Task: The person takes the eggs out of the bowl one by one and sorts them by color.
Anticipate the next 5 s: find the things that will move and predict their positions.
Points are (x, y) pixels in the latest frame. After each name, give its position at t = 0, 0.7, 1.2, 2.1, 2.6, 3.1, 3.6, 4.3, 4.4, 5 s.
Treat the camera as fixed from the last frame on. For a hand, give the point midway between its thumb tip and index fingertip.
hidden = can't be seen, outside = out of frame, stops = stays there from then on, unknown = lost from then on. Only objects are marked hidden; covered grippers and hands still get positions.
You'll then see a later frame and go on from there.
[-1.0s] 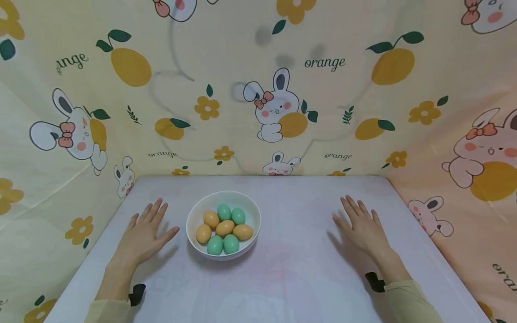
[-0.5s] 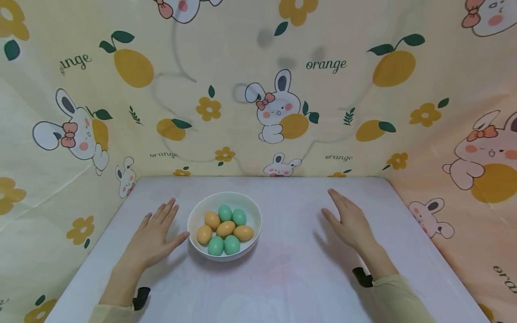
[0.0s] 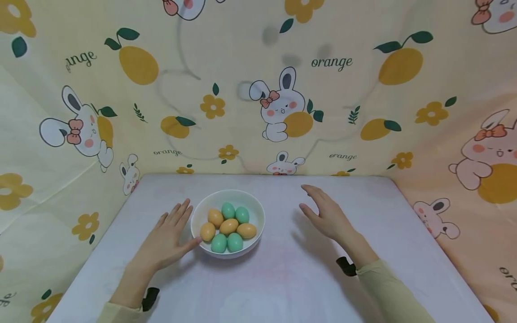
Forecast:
orange egg: (229, 226) (229, 226) (229, 226) (226, 227) (227, 229) (226, 229) (225, 226) (237, 211) (241, 207) (265, 195)
right hand: (305, 195) (259, 199) (236, 217) (231, 227) (230, 230) (229, 228) (228, 227) (238, 212) (242, 209) (267, 195)

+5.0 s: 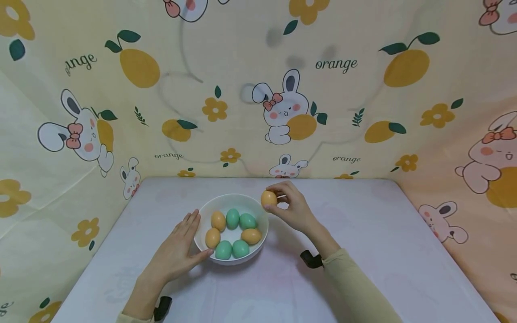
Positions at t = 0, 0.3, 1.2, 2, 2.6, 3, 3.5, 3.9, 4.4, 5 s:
orange egg: (269, 199) (277, 199) (286, 210) (287, 215) stops
right hand: (270, 199) (279, 198) (287, 207) (288, 210) (287, 203) (272, 197) (236, 213) (221, 229) (216, 234) (214, 236)

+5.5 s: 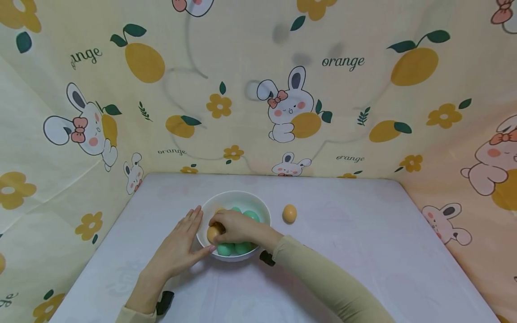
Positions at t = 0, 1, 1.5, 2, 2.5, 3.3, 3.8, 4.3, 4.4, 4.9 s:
orange egg: (213, 234) (216, 227) (227, 215) (253, 202) (283, 197) (304, 204) (305, 210) (304, 213) stops
right hand: (216, 233) (220, 226) (232, 214) (258, 202) (288, 196) (308, 203) (310, 208) (308, 212) stops

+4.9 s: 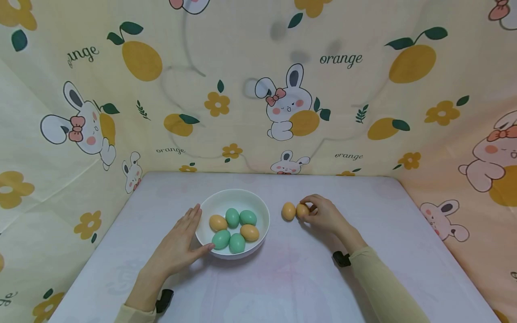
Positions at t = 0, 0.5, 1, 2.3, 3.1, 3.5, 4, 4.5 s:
right hand: (306, 211) (306, 210) (305, 199) (261, 202) (234, 213) (228, 217) (222, 221) (219, 223)

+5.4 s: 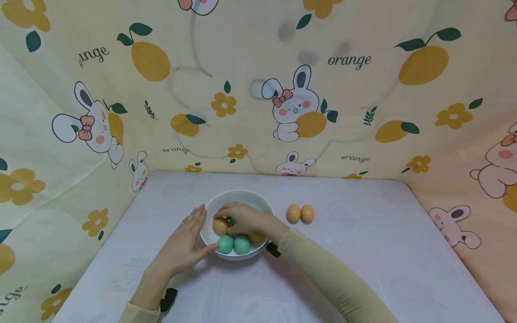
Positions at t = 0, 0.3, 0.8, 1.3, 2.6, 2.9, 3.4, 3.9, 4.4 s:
orange egg: (221, 226) (222, 223) (230, 215) (253, 204) (318, 200) (324, 205) (325, 212) (322, 213) (322, 215)
right hand: (224, 225) (226, 222) (234, 214) (258, 204) (323, 201) (328, 205) (330, 212) (326, 211) (325, 213)

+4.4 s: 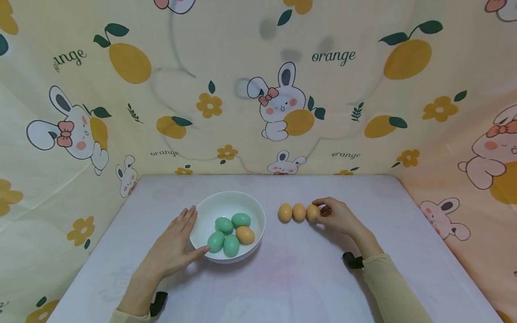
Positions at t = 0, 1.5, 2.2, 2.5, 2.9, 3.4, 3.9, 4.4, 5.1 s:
right hand: (317, 211) (299, 200) (260, 207) (248, 218) (245, 230) (244, 234) stops

